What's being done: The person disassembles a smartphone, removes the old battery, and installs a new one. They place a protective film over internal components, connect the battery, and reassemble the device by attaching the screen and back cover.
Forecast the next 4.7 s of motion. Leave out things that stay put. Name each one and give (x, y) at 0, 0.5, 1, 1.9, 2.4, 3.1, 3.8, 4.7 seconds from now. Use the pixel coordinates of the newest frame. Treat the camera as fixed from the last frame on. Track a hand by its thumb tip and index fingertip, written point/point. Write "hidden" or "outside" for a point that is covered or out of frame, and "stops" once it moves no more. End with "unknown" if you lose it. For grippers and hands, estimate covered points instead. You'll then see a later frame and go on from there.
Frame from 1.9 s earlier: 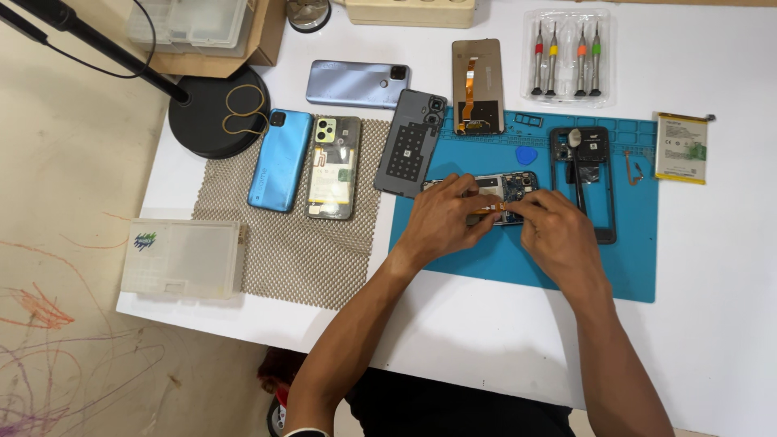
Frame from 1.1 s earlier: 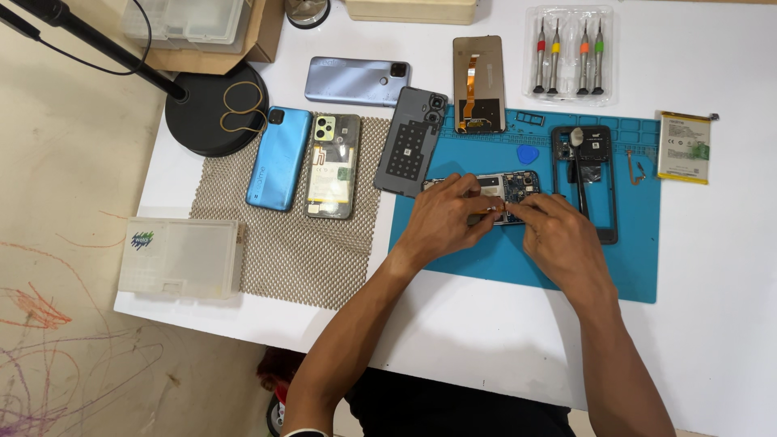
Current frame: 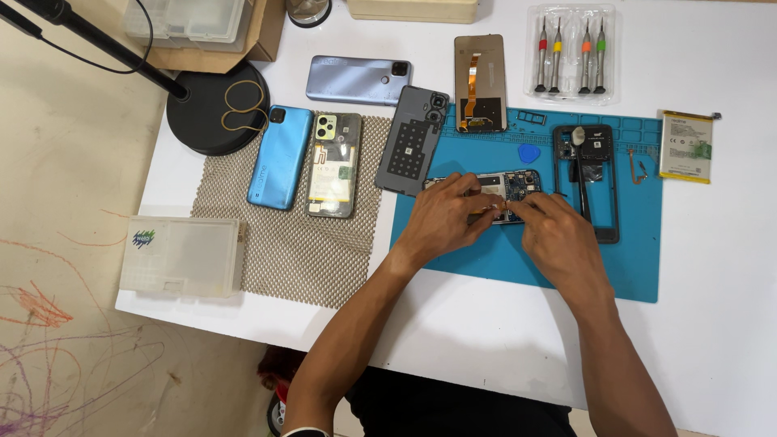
opened phone chassis with orange flex cable: (483, 198) (483, 198) (483, 198) (483, 198) (485, 200) (495, 183) (525, 186) (527, 169)
left hand: (498, 215)/(497, 202) (499, 216)/(498, 202) (497, 214)/(498, 201) (488, 208)/(494, 186) (459, 236)/(456, 177) (469, 226)/(461, 161) (486, 234)/(494, 173) (496, 225)/(493, 164)
right hand: (532, 213)/(513, 205) (534, 215)/(513, 205) (531, 220)/(515, 202) (529, 217)/(511, 201) (521, 217)/(516, 202) (535, 193)/(541, 191) (553, 181)/(575, 157) (509, 204)/(528, 165)

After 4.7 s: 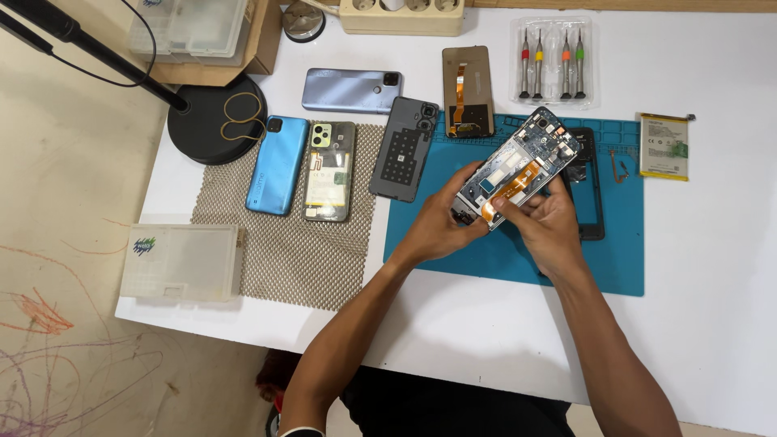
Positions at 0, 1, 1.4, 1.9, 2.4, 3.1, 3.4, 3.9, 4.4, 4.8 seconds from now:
opened phone chassis with orange flex cable: (515, 169) (518, 173) (520, 174) (519, 177) (509, 183) (513, 184) (513, 187) (487, 199) (483, 202) (480, 208)
left hand: (486, 224)/(482, 165) (485, 220)/(482, 165) (486, 224)/(482, 168) (488, 226)/(485, 169) (496, 209)/(485, 188) (499, 209)/(487, 188) (500, 210)/(488, 187) (466, 217)/(465, 184) (458, 219)/(461, 177) (457, 226)/(459, 182)
right hand: (499, 203)/(517, 166) (523, 188)/(521, 178) (527, 183)/(527, 171) (528, 183)/(524, 176) (517, 187)/(518, 177) (527, 185)/(521, 178) (530, 183)/(525, 177) (514, 197)/(522, 186) (504, 200)/(527, 167) (496, 212)/(530, 181)

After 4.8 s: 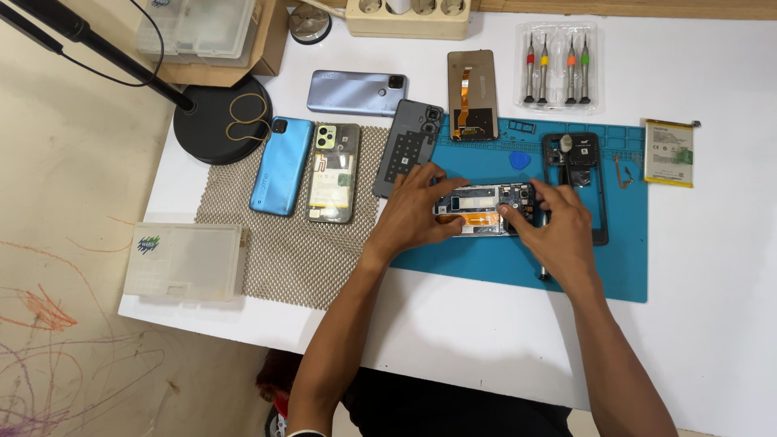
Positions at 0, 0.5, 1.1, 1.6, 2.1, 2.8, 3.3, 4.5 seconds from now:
black phone midframe: (575, 187) (575, 187) (574, 186) (599, 180) (600, 173) stops
black-handled brush: (568, 172) (568, 172) (572, 184) (597, 179) (595, 174) (594, 171) (594, 171) (592, 165)
silver screwdriver with blue band: (544, 243) (544, 243) (544, 243) (544, 243) (544, 243) (577, 235) (568, 243) (561, 202)
left hand: (460, 227)/(463, 184) (457, 202)/(446, 168) (416, 171)/(382, 141) stops
right hand: (499, 214)/(533, 183) (512, 205)/(533, 191) (535, 201)/(610, 156) (565, 190)/(639, 149) (561, 186)/(637, 148) (560, 201)/(565, 184) (554, 230)/(557, 199) (580, 181)/(585, 178)

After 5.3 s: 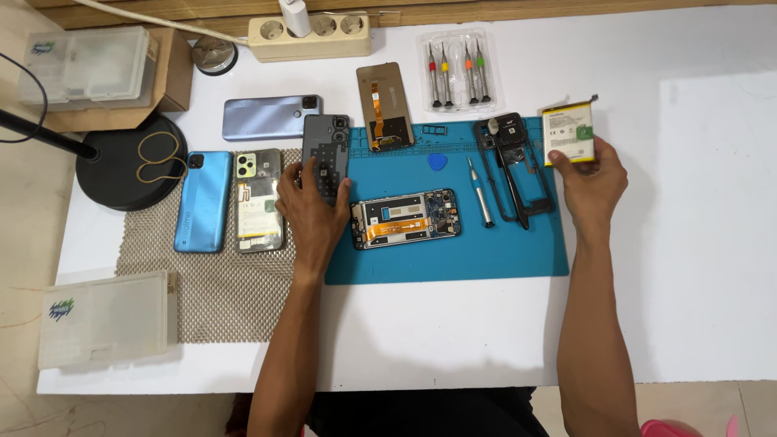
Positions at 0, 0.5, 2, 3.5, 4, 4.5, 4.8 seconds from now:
dark gray phone back cover: (325, 160) (292, 176) stops
white phone battery with yellow edges: (568, 134) (502, 136) (403, 199) (333, 170) (316, 168) (298, 175) (318, 178)
left hand: (349, 185)/(314, 162) (368, 183)/(357, 161) (410, 234)/(389, 176) (353, 187)/(324, 178) (338, 181)/(299, 175) (324, 178)/(295, 175) (350, 191)/(303, 173)
right hand: (555, 154)/(583, 139) (498, 160)/(515, 145) (417, 223)/(415, 202) (482, 181)/(502, 155) (486, 180)/(530, 148) (366, 154)/(409, 117) (377, 146)/(408, 124)

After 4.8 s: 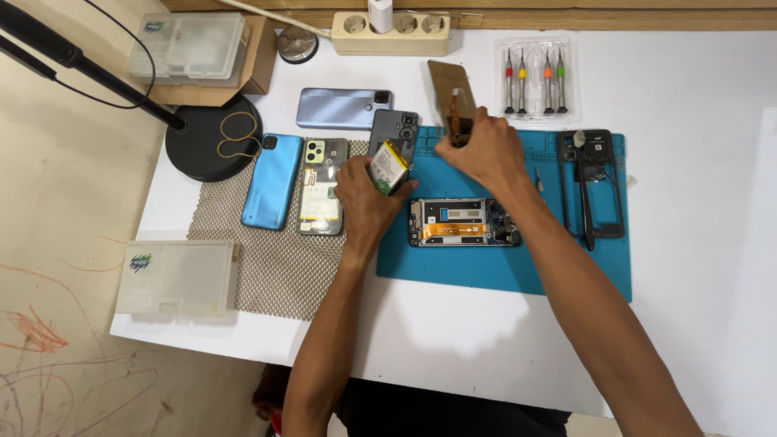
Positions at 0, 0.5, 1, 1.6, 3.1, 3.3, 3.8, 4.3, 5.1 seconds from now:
white phone battery with yellow edges: (387, 168) (387, 165) (361, 149) (382, 166) stops
phone screen panel with orange ribbon cable: (454, 103) (486, 97) (411, 129) (392, 130) stops
clear plastic film: hidden (453, 111) (453, 111) (453, 111) (436, 193) (446, 206) (441, 216) (454, 189) (462, 204)
left hand: (413, 185)/(371, 162) (410, 177)/(370, 159) (374, 156)/(367, 144) (406, 170)/(357, 142) (434, 180)/(438, 163) (448, 196)/(452, 177) (457, 213)/(460, 200) (457, 212)/(452, 186) (469, 210)/(476, 199)
right hand: (446, 144)/(478, 127) (507, 120)/(498, 127) (433, 174)/(431, 166) (414, 182)/(419, 170) (454, 209)/(457, 191) (464, 205)/(471, 178) (485, 203)/(482, 194) (475, 216)/(478, 194) (484, 208)/(480, 199)

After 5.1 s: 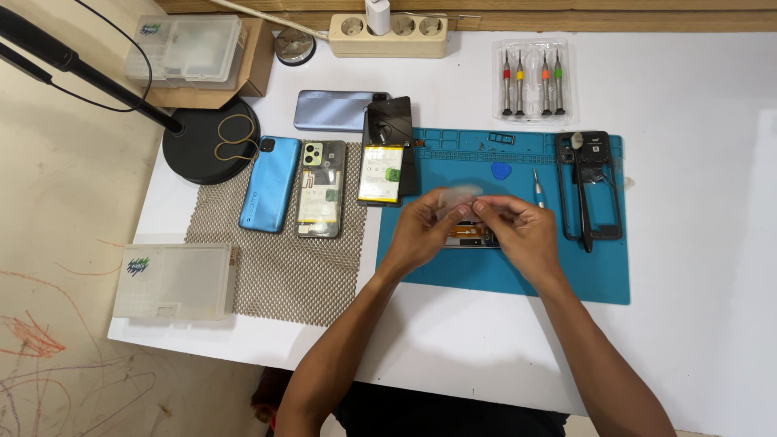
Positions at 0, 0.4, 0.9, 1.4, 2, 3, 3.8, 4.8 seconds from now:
clear plastic film: (458, 205) (459, 203) (458, 198) (454, 198) (452, 197) (463, 201) (464, 193) (454, 229)
left hand: (465, 211)/(471, 200) (467, 212)/(472, 199) (472, 214)/(473, 203) (471, 210)/(473, 206) (471, 208)/(473, 205) (474, 209)/(480, 207) (460, 201)/(465, 186) (457, 234)/(452, 231)
right hand: (479, 209)/(476, 201) (484, 207)/(475, 203) (493, 202)/(488, 189) (515, 183)/(518, 175) (538, 175)/(538, 168) (489, 201)/(478, 207) (486, 209)/(480, 209) (468, 237)/(470, 203)

